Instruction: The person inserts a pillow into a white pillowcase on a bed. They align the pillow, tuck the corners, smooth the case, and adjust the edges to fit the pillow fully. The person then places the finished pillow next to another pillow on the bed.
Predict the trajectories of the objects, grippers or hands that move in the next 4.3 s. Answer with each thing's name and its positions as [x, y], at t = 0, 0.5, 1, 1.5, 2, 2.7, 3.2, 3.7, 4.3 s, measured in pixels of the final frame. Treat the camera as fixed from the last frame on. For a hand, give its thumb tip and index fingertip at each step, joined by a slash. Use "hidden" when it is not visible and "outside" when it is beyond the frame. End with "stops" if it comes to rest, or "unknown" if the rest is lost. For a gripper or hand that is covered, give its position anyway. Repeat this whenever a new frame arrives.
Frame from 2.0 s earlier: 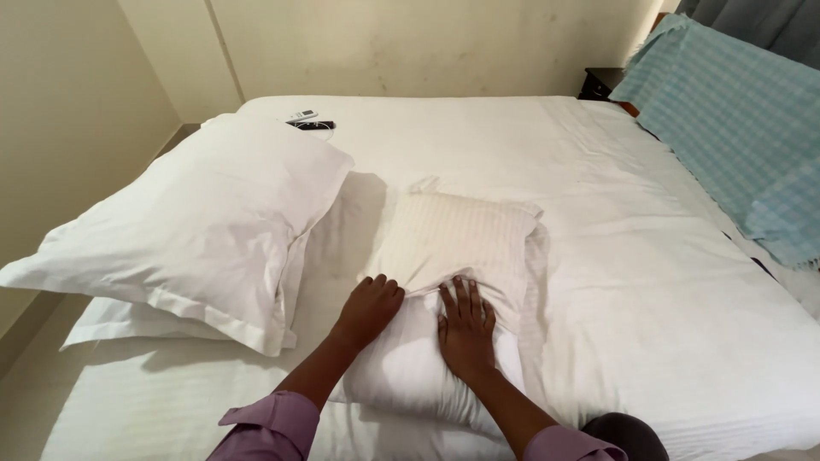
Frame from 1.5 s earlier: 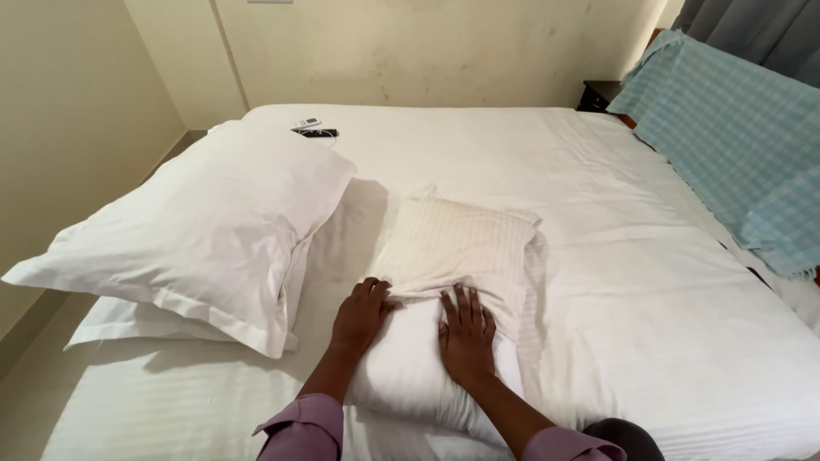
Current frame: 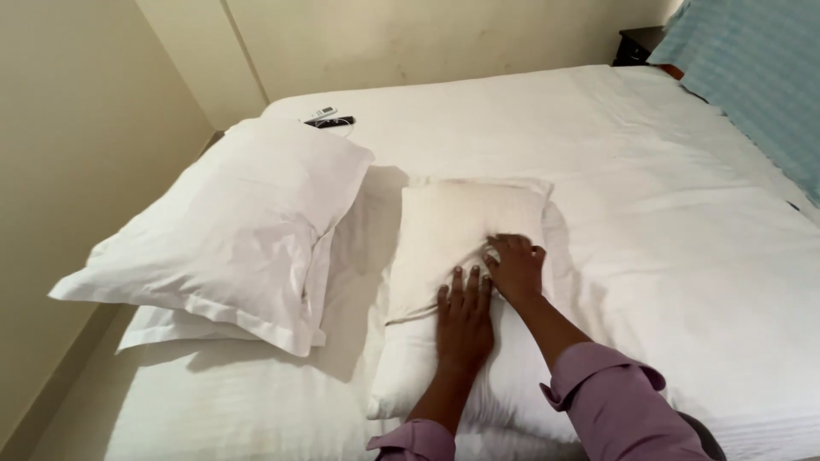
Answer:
white inner pillow: [442, 346] [450, 352] [453, 353] [458, 352] [477, 355] [487, 361] [486, 369] [481, 363] [523, 242]
off-white striped pillowcase: [468, 246] [474, 251] [474, 253] [474, 252] [482, 256] [484, 257] [483, 265] [479, 260] [494, 123]
left hand: [480, 307]/[482, 274] [484, 313]/[484, 277] [485, 317]/[483, 287] [482, 318]/[491, 285] [484, 318]/[493, 290] [487, 321]/[492, 300] [479, 322]/[495, 293] [476, 320]/[489, 294] [441, 281]/[436, 249]
right hand: [489, 254]/[495, 234] [493, 269]/[494, 269] [526, 280]/[532, 265] [547, 292]/[549, 288] [548, 311]/[552, 310] [556, 329]/[557, 316] [564, 365]/[569, 358] [538, 311]/[534, 309] [436, 194]/[446, 171]

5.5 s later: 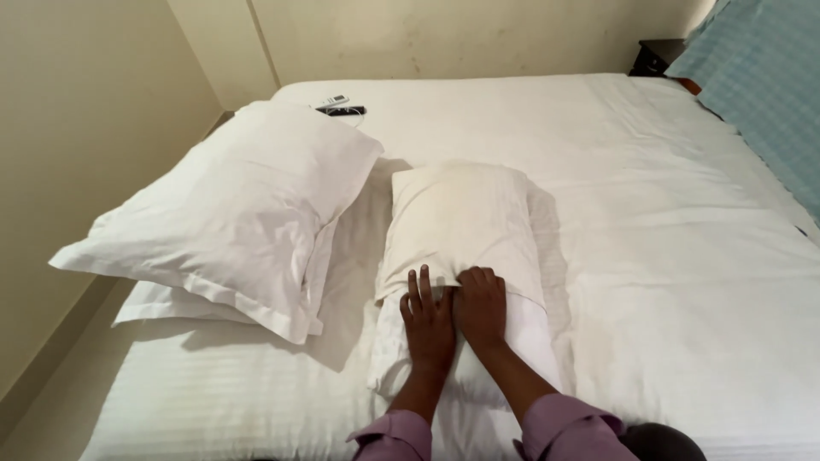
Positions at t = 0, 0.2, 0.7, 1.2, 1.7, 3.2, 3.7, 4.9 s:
white inner pillow: [459, 330] [464, 336] [460, 341] [463, 336] [470, 343] [478, 352] [478, 354] [480, 359]
off-white striped pillowcase: [461, 230] [462, 234] [461, 235] [465, 233] [465, 237] [466, 244] [473, 243] [478, 250]
left hand: [445, 304]/[445, 287] [450, 303]/[448, 294] [439, 317]/[440, 319] [458, 303]/[461, 280] [469, 300]/[474, 269] [490, 318]/[502, 301] [488, 325]/[495, 314] [484, 329]/[497, 308]
right hand: [455, 293]/[455, 284] [461, 302]/[461, 292] [468, 305]/[464, 277] [475, 299]/[481, 271] [510, 305]/[510, 293] [544, 342]/[541, 330] [546, 331]/[554, 309] [548, 341]/[552, 315]

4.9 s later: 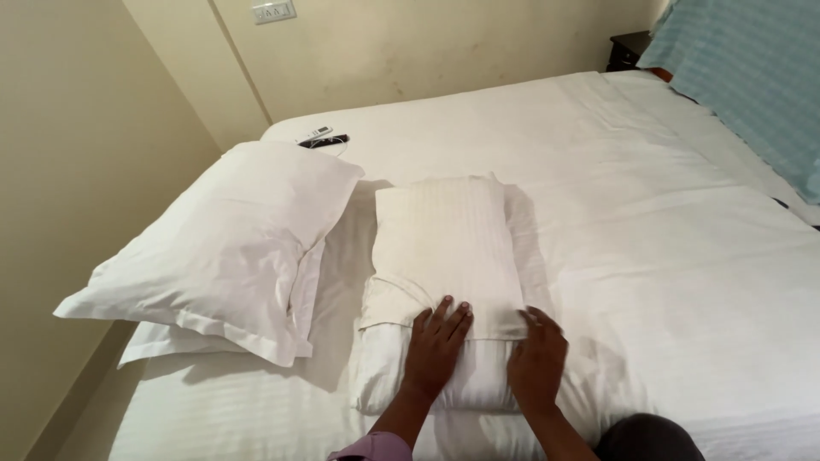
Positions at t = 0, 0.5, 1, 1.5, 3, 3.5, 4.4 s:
white inner pillow: [455, 365] [448, 355] [444, 358] [444, 357] [434, 306] [394, 267] [420, 312]
off-white striped pillowcase: [445, 259] [450, 254] [451, 254] [451, 254] [449, 229] [453, 177] [463, 229]
left hand: [457, 334]/[467, 313] [385, 311]/[386, 292] [381, 339]/[382, 332] [368, 333]/[368, 322] [391, 258]/[388, 246] [463, 239]/[469, 219] [478, 319]/[466, 284]
right hand: [521, 340]/[522, 315] [472, 341]/[463, 312] [474, 342]/[467, 313] [475, 342]/[469, 313] [445, 359]/[460, 310] [480, 330]/[487, 294] [491, 322]/[498, 298]

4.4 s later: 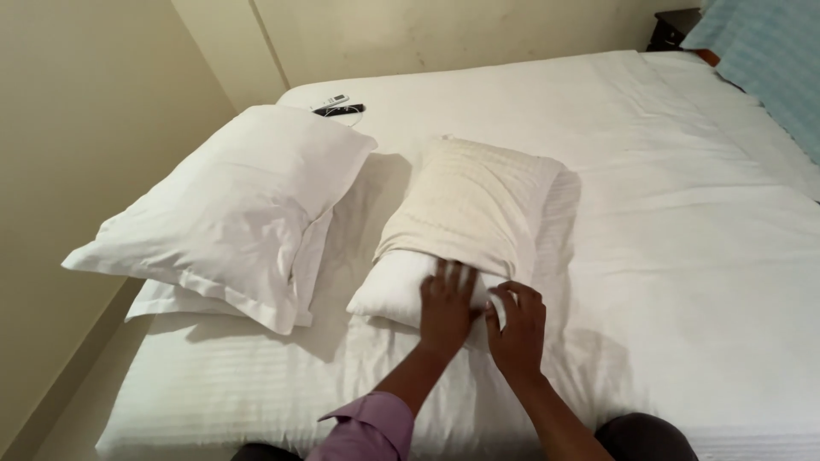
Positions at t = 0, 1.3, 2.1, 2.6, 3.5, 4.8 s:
white inner pillow: [420, 289] [420, 282] [420, 285] [434, 283] [433, 290] [438, 295]
off-white striped pillowcase: [471, 207] [473, 202] [477, 204] stops
left hand: [480, 301]/[470, 265] [475, 321]/[467, 282] [475, 314]/[471, 281] [438, 223]/[456, 229] [430, 237]/[457, 232] [435, 244]/[452, 240]
right hand: [493, 305]/[501, 281] [501, 288]/[500, 261] [503, 288]/[503, 272] [509, 277]/[508, 262] [510, 267]/[504, 255] [518, 263]/[490, 269]

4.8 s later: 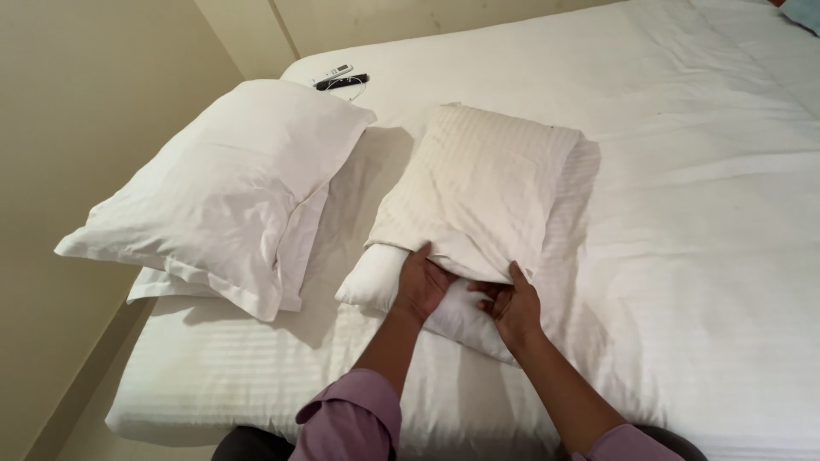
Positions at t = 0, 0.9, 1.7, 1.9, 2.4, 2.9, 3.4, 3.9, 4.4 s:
white inner pillow: [429, 295] [415, 293] [365, 287] [357, 286] [343, 283] [327, 302] stops
off-white striped pillowcase: [477, 192] [475, 195] [489, 215] [492, 218] [489, 232] [473, 241] [470, 244] stops
left hand: [426, 239]/[446, 233] [460, 258]/[411, 245] [485, 260]/[492, 237] [477, 278]/[492, 252] [456, 300]/[478, 277] [524, 241]/[519, 209] [500, 245]/[510, 235] [510, 247]/[519, 236] [521, 250]/[530, 243]
right hand: [517, 261]/[487, 267] [488, 271]/[494, 273] [491, 291]/[483, 293] [573, 244]/[555, 255] [565, 265]/[593, 272] [547, 268]/[578, 257] [552, 273]/[559, 271] [559, 272]/[559, 271] [537, 282]/[533, 272]

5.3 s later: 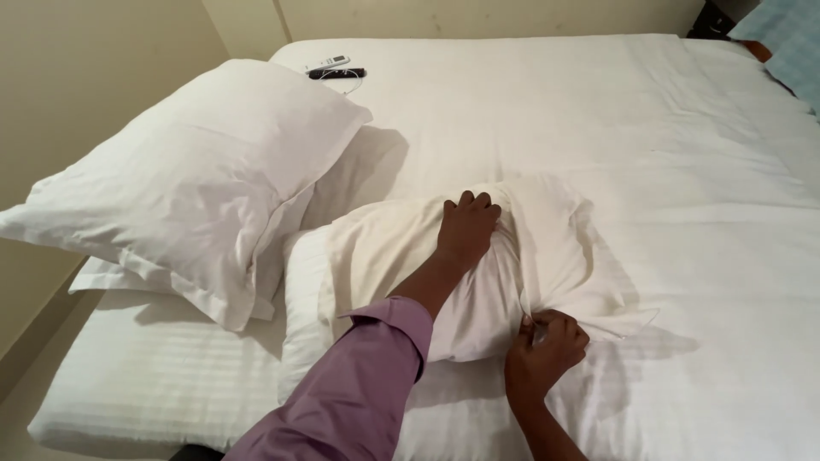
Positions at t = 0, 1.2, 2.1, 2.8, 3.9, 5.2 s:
off-white striped pillowcase: [468, 271] [460, 291] [457, 297] [455, 299] [454, 299] [445, 296]
left hand: [491, 226]/[491, 215] [472, 298]/[469, 288] [472, 304]/[472, 294] [472, 305]/[470, 297] [470, 307]/[470, 298] [474, 319]/[476, 310]
right hand: [525, 318]/[534, 318] [509, 239]/[521, 214] [518, 192]/[517, 192] [509, 184]/[505, 185] [490, 194]/[498, 191] [500, 193]/[494, 187]

